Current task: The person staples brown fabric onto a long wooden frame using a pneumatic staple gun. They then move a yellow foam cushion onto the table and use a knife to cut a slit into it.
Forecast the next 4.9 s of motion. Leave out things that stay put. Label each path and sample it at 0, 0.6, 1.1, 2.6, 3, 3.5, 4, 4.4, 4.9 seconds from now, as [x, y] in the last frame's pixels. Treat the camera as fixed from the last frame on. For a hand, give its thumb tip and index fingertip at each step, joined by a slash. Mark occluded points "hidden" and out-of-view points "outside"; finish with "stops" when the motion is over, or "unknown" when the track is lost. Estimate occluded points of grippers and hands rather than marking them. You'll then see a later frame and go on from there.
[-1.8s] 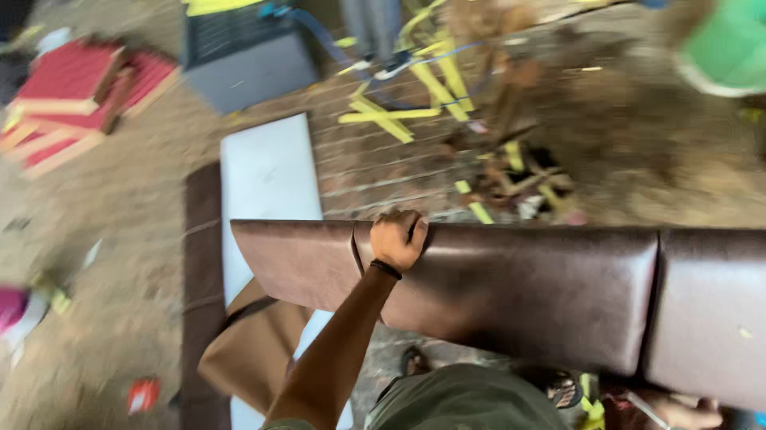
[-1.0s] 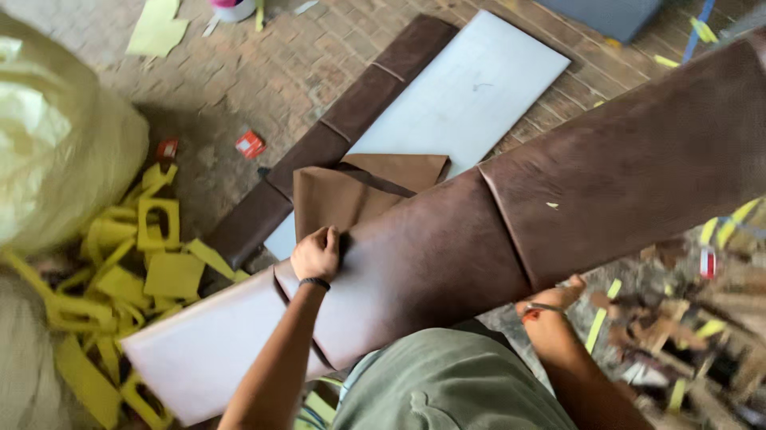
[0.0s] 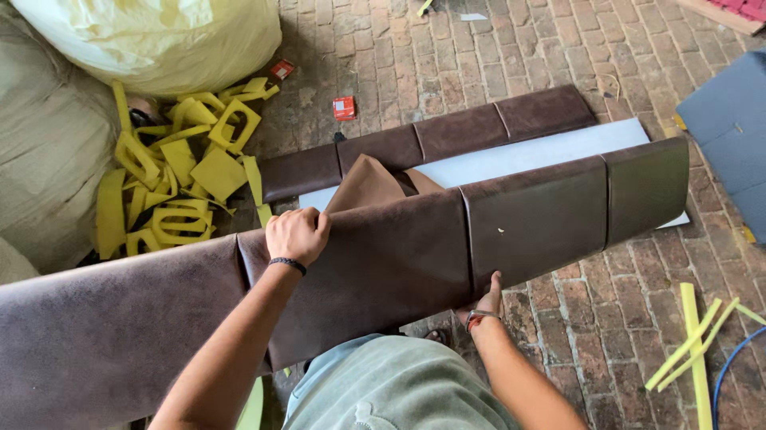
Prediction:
long brown upholstered panel: [449, 251] [442, 199] [423, 116] [427, 157] stops
left hand: [323, 213]/[315, 229] [331, 163]/[326, 175] [370, 127]/[373, 131] [429, 217]/[436, 219] [482, 288]/[489, 289] [575, 263]/[582, 267] [688, 213]/[690, 218] outside outside
right hand: [500, 271]/[472, 269] [479, 223]/[472, 226] [474, 167]/[474, 176] [526, 284]/[517, 281] [567, 416]/[555, 411] [665, 416]/[650, 405] outside outside outside

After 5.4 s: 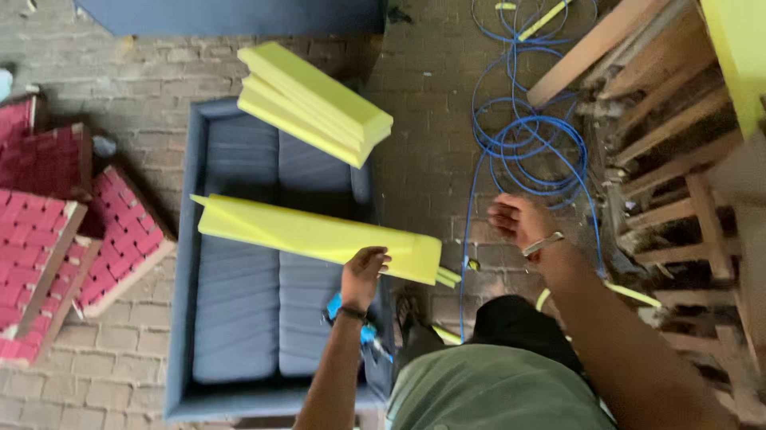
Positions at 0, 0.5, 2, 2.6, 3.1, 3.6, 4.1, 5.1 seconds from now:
left hand: [382, 250]/[387, 244] [394, 146]/[395, 144] outside outside outside outside outside outside
right hand: [505, 195]/[498, 200] [504, 113]/[500, 121] outside outside outside outside outside outside

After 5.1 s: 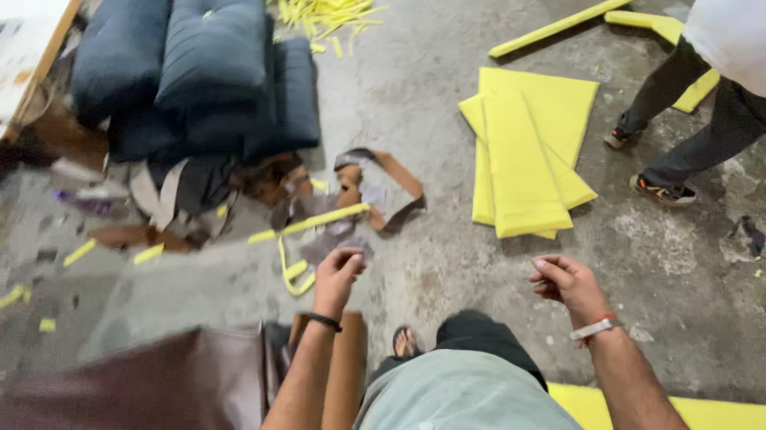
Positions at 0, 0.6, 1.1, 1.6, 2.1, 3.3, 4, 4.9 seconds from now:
left hand: [358, 258]/[361, 255] [391, 62]/[393, 62] outside outside outside outside outside outside
right hand: [544, 263]/[538, 265] [535, 8]/[533, 11] outside outside outside outside outside outside

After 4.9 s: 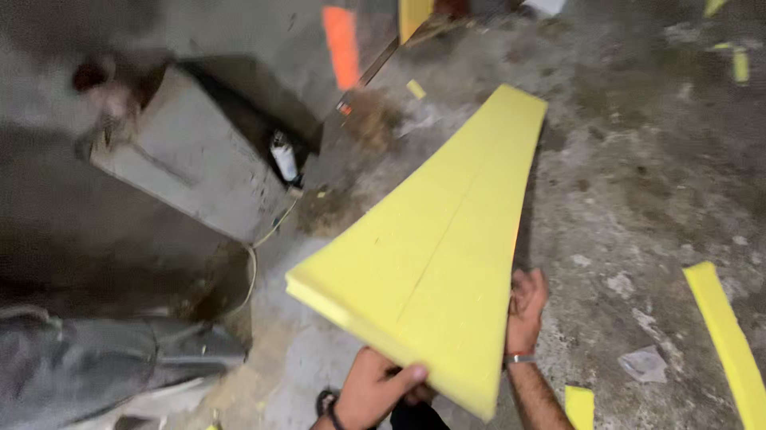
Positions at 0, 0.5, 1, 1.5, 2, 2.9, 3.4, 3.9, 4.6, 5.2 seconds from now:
long yellow foam-covered board: [461, 209] [752, 59] outside outside outside outside outside outside outside outside
left hand: [420, 368]/[424, 363] [622, 166]/[632, 129] outside outside outside outside outside outside outside unknown
right hand: [503, 287]/[518, 271] outside unknown

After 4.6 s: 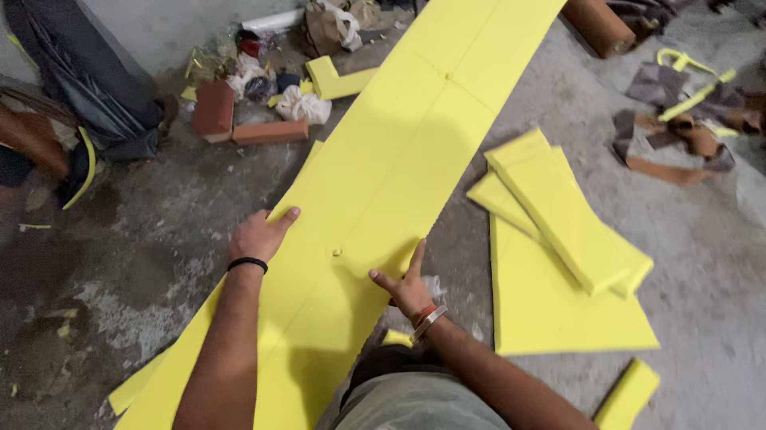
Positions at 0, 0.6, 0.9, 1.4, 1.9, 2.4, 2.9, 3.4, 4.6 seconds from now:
long yellow foam-covered board: [347, 239] [384, 62] [401, 7] outside outside outside outside outside outside
left hand: [300, 212]/[270, 215] [354, 61]/[342, 39] [376, 0]/outside outside outside outside outside outside outside
right hand: [372, 274]/[427, 243] [405, 97]/[426, 62] [421, 25]/[437, 4] outside outside outside outside outside outside

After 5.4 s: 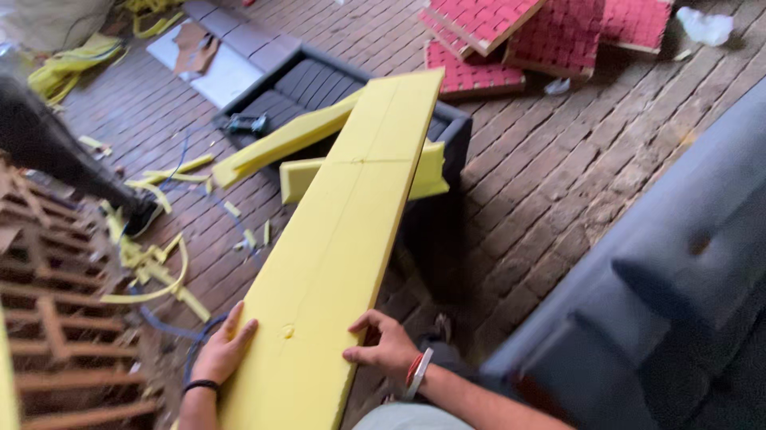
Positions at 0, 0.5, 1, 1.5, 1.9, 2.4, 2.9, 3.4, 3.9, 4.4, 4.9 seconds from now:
long yellow foam-covered board: [302, 301] [368, 156] [428, 70] [428, 12] [369, 4] outside outside [111, 1] outside outside outside
left hand: [254, 324]/[238, 304] [335, 159]/[317, 151] [402, 71]/[383, 71] [408, 14]/[389, 20] [351, 9]/[334, 18] outside/[253, 1] outside/[179, 5] [101, 10]/[88, 21] [22, 3]/[8, 13] outside outside
right hand: [347, 354]/[352, 331] [415, 165]/[417, 157] [472, 69]/[469, 56] [467, 4]/[457, 1] outside outside outside outside outside outside outside

